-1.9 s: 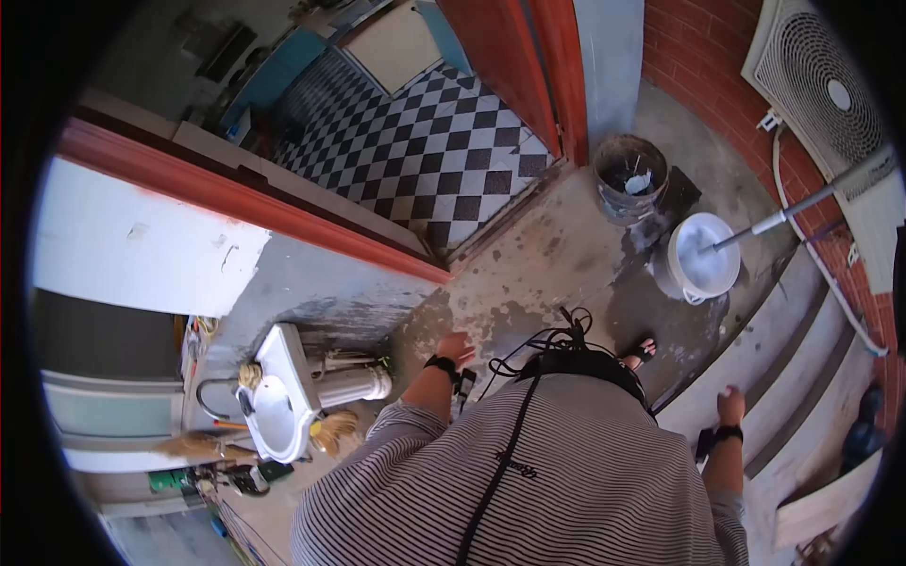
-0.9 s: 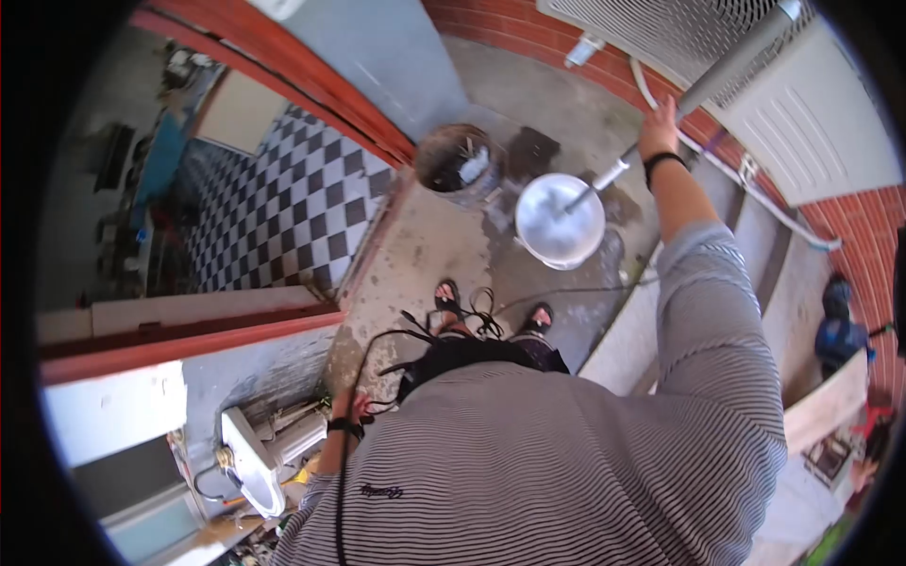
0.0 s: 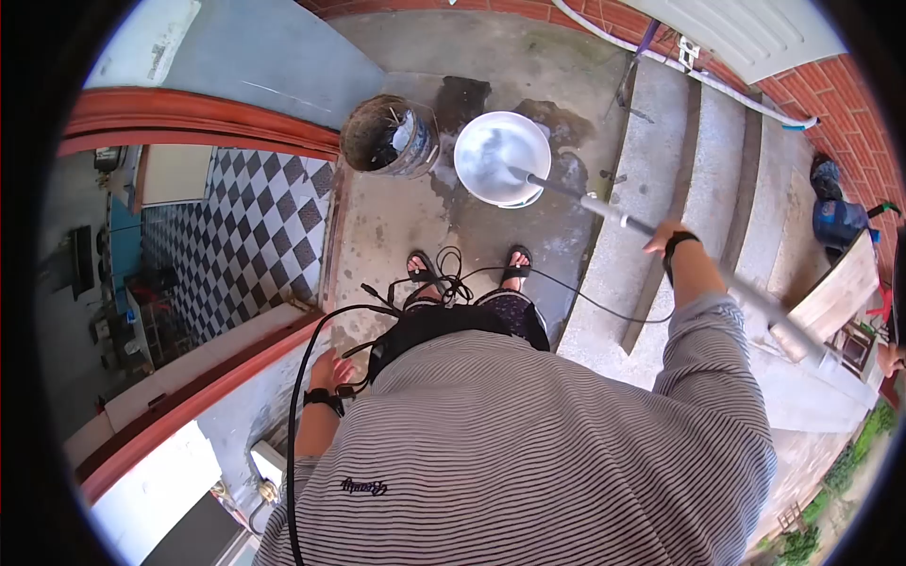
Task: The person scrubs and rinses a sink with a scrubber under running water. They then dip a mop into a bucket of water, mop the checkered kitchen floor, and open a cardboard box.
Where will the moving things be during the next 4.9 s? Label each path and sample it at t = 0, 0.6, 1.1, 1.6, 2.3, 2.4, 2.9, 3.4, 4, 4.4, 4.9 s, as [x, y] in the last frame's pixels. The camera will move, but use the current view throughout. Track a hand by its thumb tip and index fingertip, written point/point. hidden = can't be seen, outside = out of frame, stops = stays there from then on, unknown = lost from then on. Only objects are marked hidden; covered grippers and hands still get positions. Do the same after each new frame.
gray twist mop: [620, 218] [581, 255] [565, 251] [553, 231] [542, 310] [554, 319] [567, 349] [563, 318] [549, 321] [542, 304] [547, 318]
left hand: [332, 347]/[335, 347] [345, 332]/[347, 332] [360, 339]/[364, 339] [362, 343]/[367, 342] [508, 213]/[501, 221] [518, 213]/[517, 223] [529, 219]/[528, 226] [537, 234]/[538, 241] [535, 241]/[534, 249] [535, 247]/[534, 254] [535, 251]/[534, 257]
right hand: [649, 238]/[657, 234] [614, 345]/[621, 351] [598, 308]/[604, 324] [582, 277]/[589, 299] [550, 477]/[564, 470] [553, 489]/[567, 481] [588, 477]/[612, 471] [568, 359]/[584, 357] [559, 338]/[547, 364] [541, 328]/[553, 342] [554, 400]/[565, 389]

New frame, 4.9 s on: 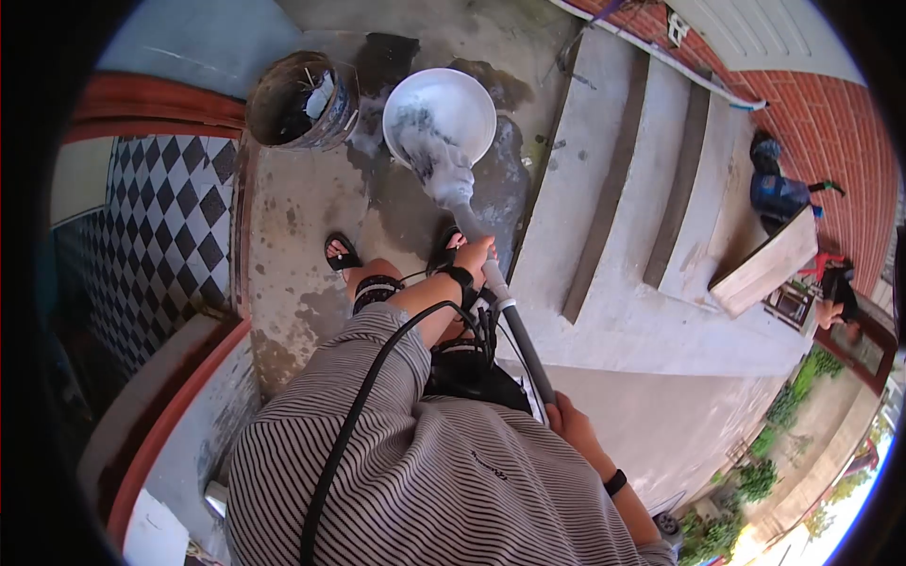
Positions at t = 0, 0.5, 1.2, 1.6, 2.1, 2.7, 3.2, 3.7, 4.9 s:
gray twist mop: [507, 304] [463, 286] [463, 325] [458, 349] [463, 359] [464, 363] [466, 364] [469, 374] [462, 383]
left hand: [492, 230]/[490, 236] [464, 221]/[466, 233] [462, 239]/[460, 247] [458, 262]/[453, 264] [462, 275]/[458, 279] [468, 278]/[464, 284] [470, 287]/[466, 291] [470, 280]/[466, 286] [459, 285]/[455, 290]
right hand: [550, 405]/[555, 389] [513, 417]/[516, 390] [513, 541]/[540, 523] [501, 537]/[498, 524] [500, 531]/[511, 515] [493, 548]/[484, 535] [497, 521]/[516, 508] [500, 535]/[497, 523] [483, 526]/[496, 507]

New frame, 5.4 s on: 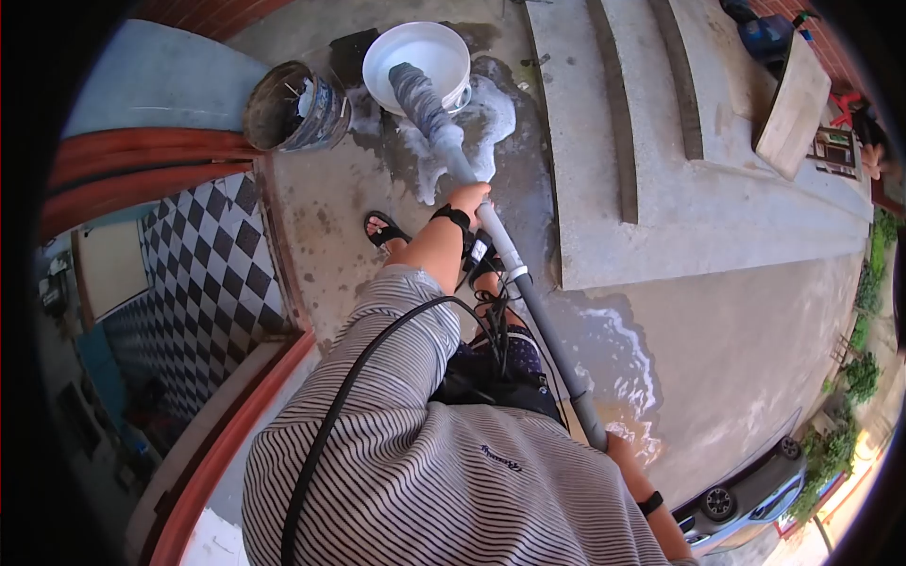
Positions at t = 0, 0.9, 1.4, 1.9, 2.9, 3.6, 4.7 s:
gray twist mop: [518, 272] [514, 256] [513, 258] [516, 258] [518, 266] [585, 296] [668, 311]
left hand: [486, 182]/[484, 184] [485, 163]/[483, 166] [483, 163]/[484, 167] [484, 164]/[485, 168] [486, 173]/[484, 174] [511, 165]/[506, 181] [315, 169]/[330, 166]
right hand: [586, 448]/[601, 435] [598, 482]/[572, 467] [598, 483]/[572, 468] [597, 478]/[573, 465] [588, 468]/[577, 458] [678, 422]/[686, 416] [837, 388]/[840, 392]

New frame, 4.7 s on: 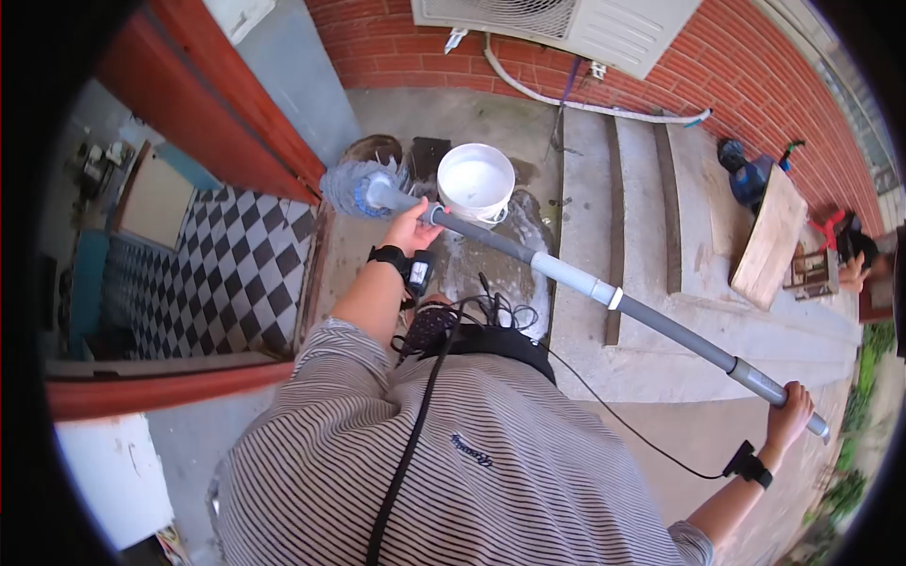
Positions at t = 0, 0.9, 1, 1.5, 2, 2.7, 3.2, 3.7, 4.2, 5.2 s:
gray twist mop: [612, 297] [294, 221] [273, 221] [269, 187] [199, 195] [203, 232] [218, 219] [242, 218] [156, 304] [237, 164]
left hand: [423, 194]/[429, 198] [241, 289]/[256, 297] [244, 335]/[259, 340] [277, 373]/[289, 372] [225, 299]/[234, 300] [205, 318]/[214, 317] [262, 341]/[269, 342] [225, 306]/[232, 305] [306, 415]/[312, 413] [220, 263]/[226, 263]
right hand: [785, 388]/[788, 389] [395, 236]/[403, 224] [352, 229]/[358, 219] [343, 160]/[349, 163] [253, 166]/[254, 165] [271, 174]/[258, 169] [304, 138]/[287, 143] [297, 98]/[299, 103] [183, 260]/[180, 265] [290, 33]/[296, 37]

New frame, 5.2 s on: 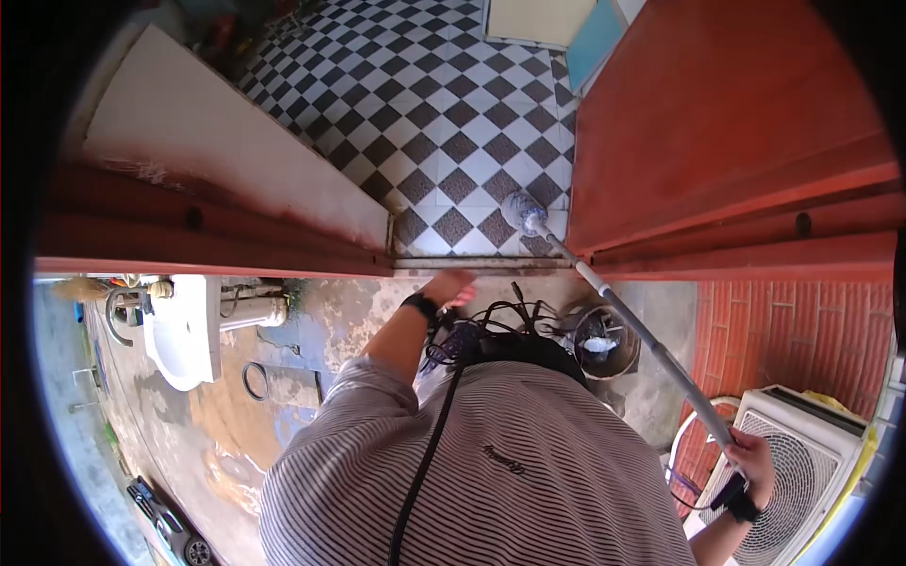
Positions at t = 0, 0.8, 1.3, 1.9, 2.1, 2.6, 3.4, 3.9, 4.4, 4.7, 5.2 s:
gray twist mop: [604, 290] [414, 104] [511, 287] [433, 104] [463, 142] [586, 349] [581, 119] [561, 156] [524, 102] [503, 52] outside
left hand: [469, 273]/[472, 277] [331, 365]/[334, 368] [350, 279]/[358, 282] [315, 335]/[319, 337] [317, 313]/[322, 316] [416, 278]/[417, 283] [378, 307]/[385, 313] [392, 374]/[398, 376] [387, 119]/[392, 125] [352, 100]/[354, 107] [327, 92]/[328, 100]
right hand: [730, 444]/[731, 427] [474, 183]/[477, 172] [624, 437]/[631, 435] [495, 172]/[496, 159] [559, 244]/[558, 220] [627, 541]/[637, 522] [580, 225]/[586, 228] [612, 311]/[621, 287] [575, 238]/[589, 224] [582, 147]/[584, 131] [544, 28]/[545, 29]

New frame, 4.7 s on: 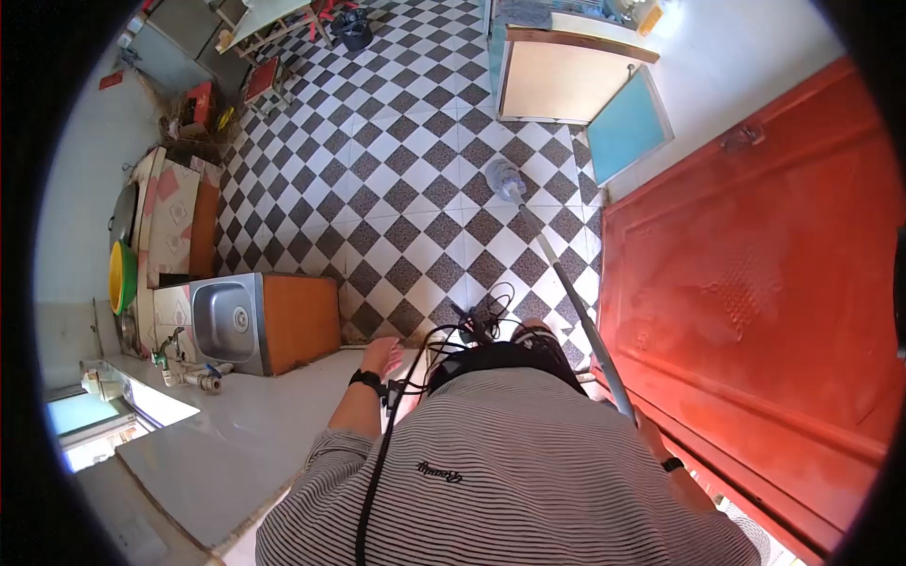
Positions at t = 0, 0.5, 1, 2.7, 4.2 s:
gray twist mop: [555, 262] [508, 128] [452, 80] [401, 27] [335, 95]
left hand: [393, 335]/[396, 336] [363, 329]/[366, 334] [336, 322]/[340, 325] [340, 340]/[346, 342] [357, 326]/[367, 326]
right hand: [626, 428]/[630, 403] [608, 242]/[605, 227] [509, 131]/[507, 123] [430, 54]/[433, 52] [434, 100]/[421, 95]

